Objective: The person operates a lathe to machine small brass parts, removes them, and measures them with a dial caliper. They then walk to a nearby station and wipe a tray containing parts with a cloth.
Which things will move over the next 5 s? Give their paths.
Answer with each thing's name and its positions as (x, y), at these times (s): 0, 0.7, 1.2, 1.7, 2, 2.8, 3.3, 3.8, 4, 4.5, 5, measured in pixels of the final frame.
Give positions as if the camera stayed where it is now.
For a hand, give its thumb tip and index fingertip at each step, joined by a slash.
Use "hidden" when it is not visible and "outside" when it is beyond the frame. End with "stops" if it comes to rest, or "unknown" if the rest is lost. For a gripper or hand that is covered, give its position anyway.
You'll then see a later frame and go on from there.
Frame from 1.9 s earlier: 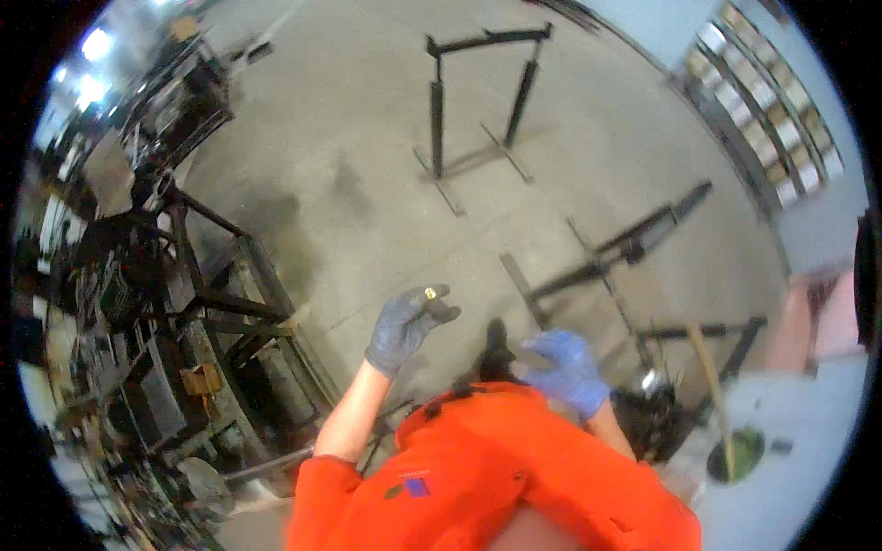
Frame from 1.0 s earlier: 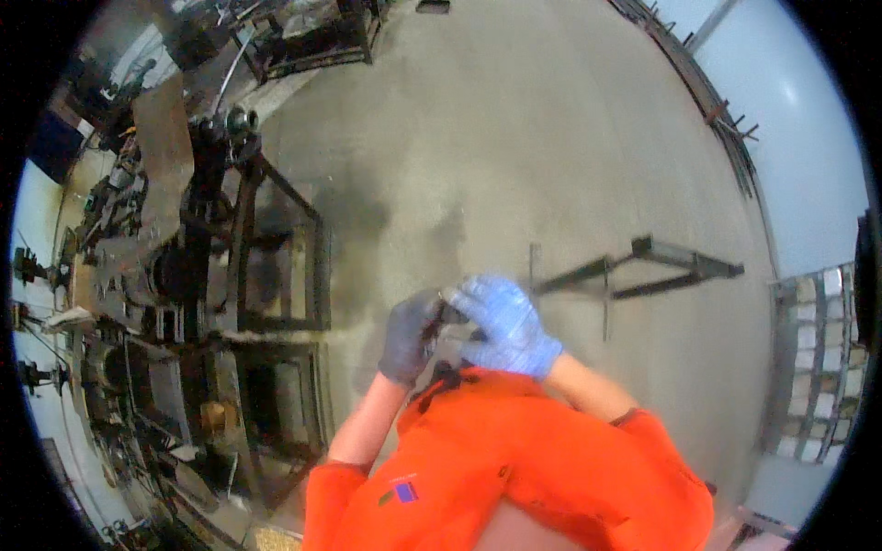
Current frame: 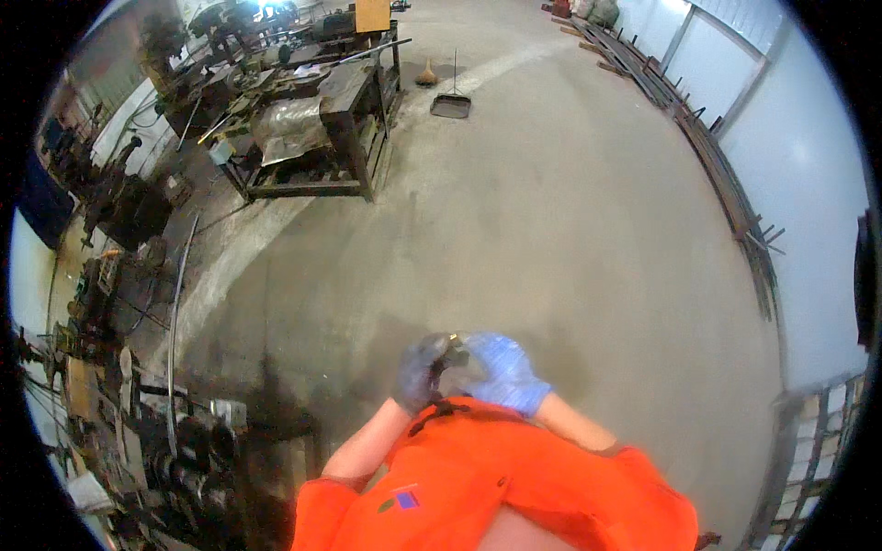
small brass part: (453, 337) (432, 117) (372, 66) hidden hidden hidden hidden hidden hidden hidden hidden
blue caliper case: (311, 70) (311, 70) (311, 70) (311, 70) (299, 79) (327, 52) (346, 26) (348, 24) (349, 19) (343, 14) (337, 17)
left hand: (439, 341)/(455, 340) (428, 122)/(433, 130) (367, 65)/(374, 68) (349, 68)/(350, 73) (344, 62)/(344, 71) (335, 60)/(339, 61) (342, 32)/(349, 35) (353, 36)/(347, 39) (354, 33)/(344, 32) (357, 20)/(345, 22) (350, 20)/(341, 23)
right hand: (458, 381)/(462, 340) (435, 117)/(436, 115) (388, 52)/(387, 53) (316, 70)/(308, 68) (307, 78)/(304, 78) (329, 52)/(334, 56) (356, 22)/(357, 32) (355, 11)/(346, 21) (359, 8)/(349, 13) (355, 18)/(346, 9) (359, 8)/(349, 10)

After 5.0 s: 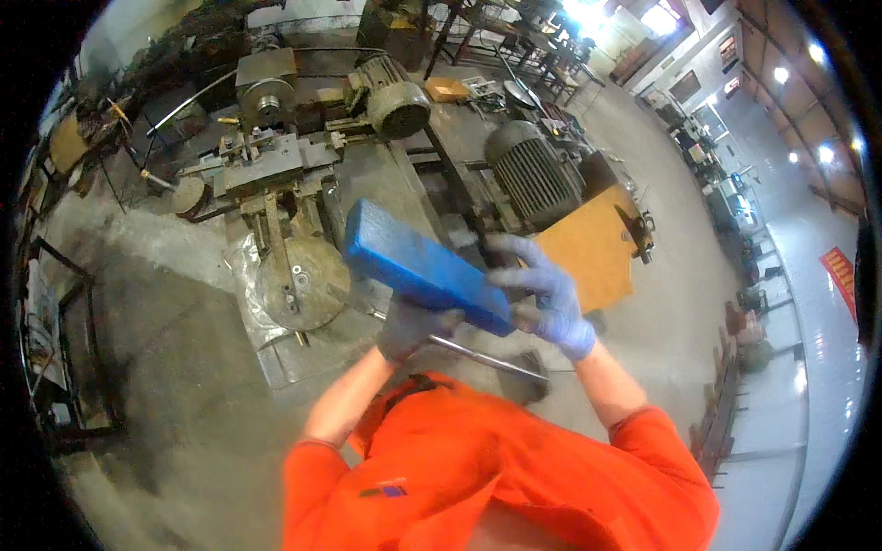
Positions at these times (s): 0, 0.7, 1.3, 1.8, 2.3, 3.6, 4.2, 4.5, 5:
blue caliper case: (427, 270) (429, 268) (420, 269) (427, 289) (433, 259) (406, 266) stops
dial caliper: hidden (403, 272) (407, 292) (421, 304) (429, 257) (482, 275) (462, 316) (457, 330) (439, 343)
left hand: (458, 305)/(450, 268) (417, 319)/(434, 282) (440, 354)/(445, 314) (437, 360)/(444, 326) (438, 282)/(446, 276) (408, 266)/(406, 257) (354, 311)/(362, 304) (348, 323)/(356, 318) (345, 335)/(358, 327)
right hand: (504, 331)/(480, 291) (549, 274)/(517, 281) (419, 343)/(440, 329) (433, 347)/(435, 330) (424, 278)/(432, 273) (488, 304)/(479, 297) (462, 349)/(449, 326) (454, 366)/(441, 338) (459, 388)/(429, 360)

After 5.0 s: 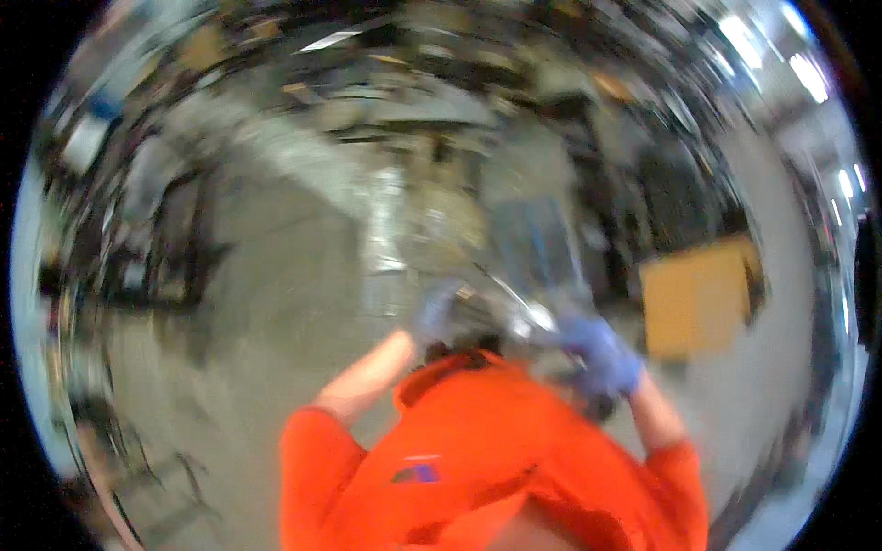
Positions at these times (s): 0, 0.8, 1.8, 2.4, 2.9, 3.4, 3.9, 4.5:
small brass part: hidden (426, 328) (478, 339) (479, 330) (483, 332) (485, 330) (486, 318) (487, 313)
dial caliper: (554, 328) (506, 363) (543, 357) (544, 345) (548, 347) (551, 346) (555, 339) (558, 331)
left hand: (468, 288)/(481, 285) (420, 322)/(440, 316) (469, 328)/(485, 326) (475, 326)/(486, 318) (475, 320)/(493, 315) (474, 328)/(492, 327) (474, 324)/(490, 322) (480, 322)/(494, 314)
right hand: (553, 377)/(539, 340) (516, 415)/(490, 394) (549, 401)/(523, 382) (551, 388)/(529, 370) (554, 386)/(534, 371) (567, 387)/(534, 370) (568, 377)/(537, 364) (560, 374)/(564, 334)

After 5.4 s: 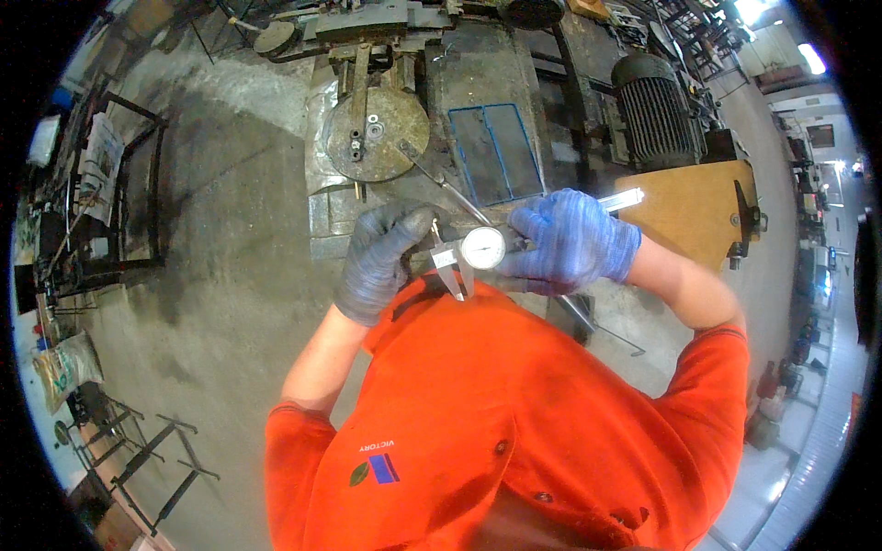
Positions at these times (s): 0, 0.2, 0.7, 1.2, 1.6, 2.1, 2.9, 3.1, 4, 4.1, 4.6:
small brass part: (434, 226) (434, 223) (430, 215) (433, 214) (438, 214) (440, 210) (421, 201) (427, 215) (441, 230) stops
dial caliper: (517, 238) (517, 238) (517, 234) (518, 236) (521, 237) (523, 234) (526, 251) (532, 250) (525, 249) stops
left hand: (419, 219)/(434, 214) (423, 219)/(437, 212) (420, 219)/(438, 212) (422, 216)/(436, 211) (427, 217)/(440, 213) (430, 213)/(446, 208) (425, 212)/(435, 201) (430, 224)/(436, 204) (431, 225)/(449, 211) (432, 227)/(450, 212) (435, 233)/(449, 218)
right hand: (522, 279)/(511, 260) (524, 283)/(509, 263) (523, 281)/(517, 261) (522, 284)/(514, 262) (524, 285)/(517, 264) (524, 281)/(522, 258) (537, 312)/(512, 284) (539, 311)/(514, 284) (528, 309)/(508, 282) (531, 306)/(507, 279) (528, 311)/(501, 284)

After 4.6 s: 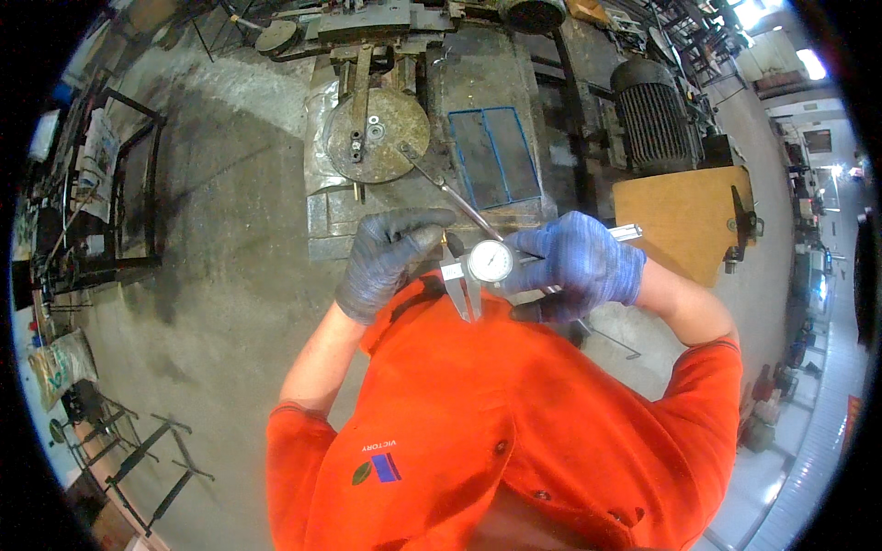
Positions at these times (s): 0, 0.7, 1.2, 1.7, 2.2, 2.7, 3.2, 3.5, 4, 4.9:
small brass part: (444, 237) (444, 236) (445, 233) (446, 229) (443, 215) (444, 214) (442, 214) (442, 214) (442, 212) (426, 214)
dial caliper: (524, 255) (524, 253) (525, 248) (523, 245) (524, 247) (524, 246) (523, 242) (522, 242) (522, 243) (500, 254)
left hand: (437, 235)/(451, 221) (436, 232)/(450, 218) (436, 231)/(450, 216) (438, 228)/(451, 213) (439, 226)/(452, 201) (437, 219)/(456, 200) (436, 219)/(447, 197) (427, 211)/(447, 196) (428, 209)/(446, 194) (416, 207)/(433, 195)
right hand: (528, 313)/(502, 286) (526, 313)/(500, 286) (532, 302)/(509, 280) (525, 304)/(509, 279) (529, 300)/(510, 276) (534, 298)/(508, 275) (530, 291)/(514, 269) (528, 289)/(518, 268) (525, 290)/(514, 267) (505, 315)/(510, 283)

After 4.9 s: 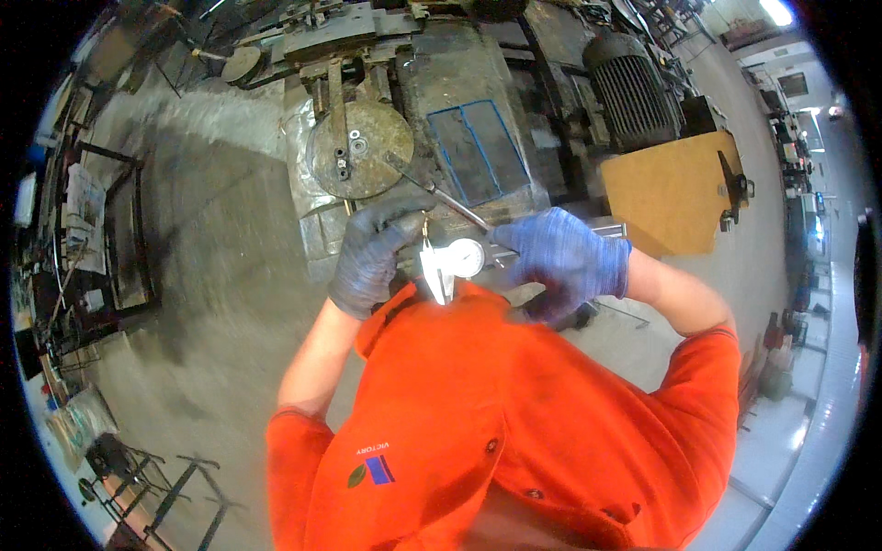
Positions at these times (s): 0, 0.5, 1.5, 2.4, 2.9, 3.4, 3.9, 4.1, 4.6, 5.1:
small brass part: (425, 225) (382, 219) (310, 261) (339, 252) (353, 261) (379, 275) hidden hidden hidden hidden
blue caliper case: (477, 152) (477, 152) (477, 152) (477, 152) (460, 141) (455, 144) (455, 144) (455, 144) (455, 144) hidden
dial caliper: (503, 253) (489, 254) (461, 139) (461, 149) hidden hidden hidden hidden hidden hidden
left hand: (415, 221)/(428, 204) (370, 215)/(385, 203) (301, 260)/(309, 251) (328, 248)/(336, 239) (341, 257)/(350, 249) (373, 272)/(380, 261) (528, 377)/(534, 364) (566, 410)/(566, 399) (643, 418)/(639, 414) (708, 369)/(706, 368)
right hand: (517, 313)/(517, 281) (498, 309)/(516, 280) (446, 156)/(459, 153) (478, 174)/(492, 174) (458, 187)/(462, 170) (480, 191)/(482, 176) (534, 402)/(535, 389) (555, 427)/(558, 417) (641, 433)/(638, 428) (625, 431)/(619, 436)

